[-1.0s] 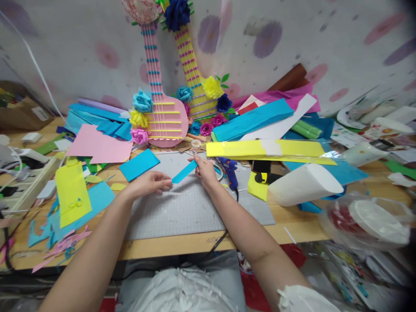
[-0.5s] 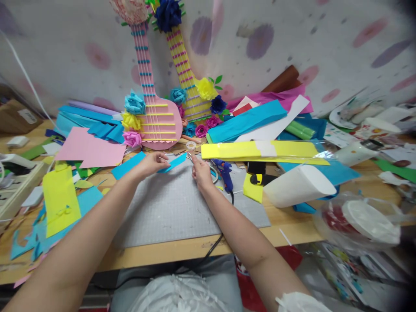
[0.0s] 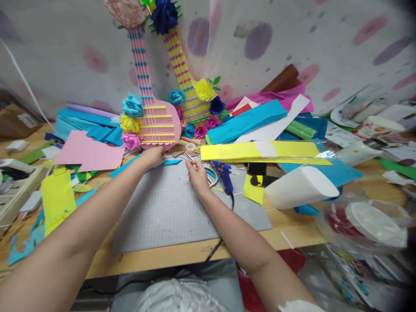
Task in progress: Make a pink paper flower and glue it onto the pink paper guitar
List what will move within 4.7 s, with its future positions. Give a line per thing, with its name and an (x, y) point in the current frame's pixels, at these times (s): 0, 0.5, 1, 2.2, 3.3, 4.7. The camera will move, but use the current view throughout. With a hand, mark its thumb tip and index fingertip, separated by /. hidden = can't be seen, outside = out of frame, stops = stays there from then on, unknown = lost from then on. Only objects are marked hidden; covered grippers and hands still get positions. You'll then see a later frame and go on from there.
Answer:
rectangular blue paper sheet: (124, 167) (137, 169) (132, 171) (125, 171) (116, 167) (155, 180)
left hand: (163, 161)/(165, 157) (145, 167)/(142, 162) (138, 179)/(133, 176) (133, 174)/(129, 173) (117, 163)/(116, 163) (158, 190)/(161, 189)
right hand: (186, 161)/(187, 165) (184, 164)/(185, 168) (180, 169)/(181, 172) (156, 179)/(156, 176) (145, 180)/(143, 176) (176, 165)/(173, 160)

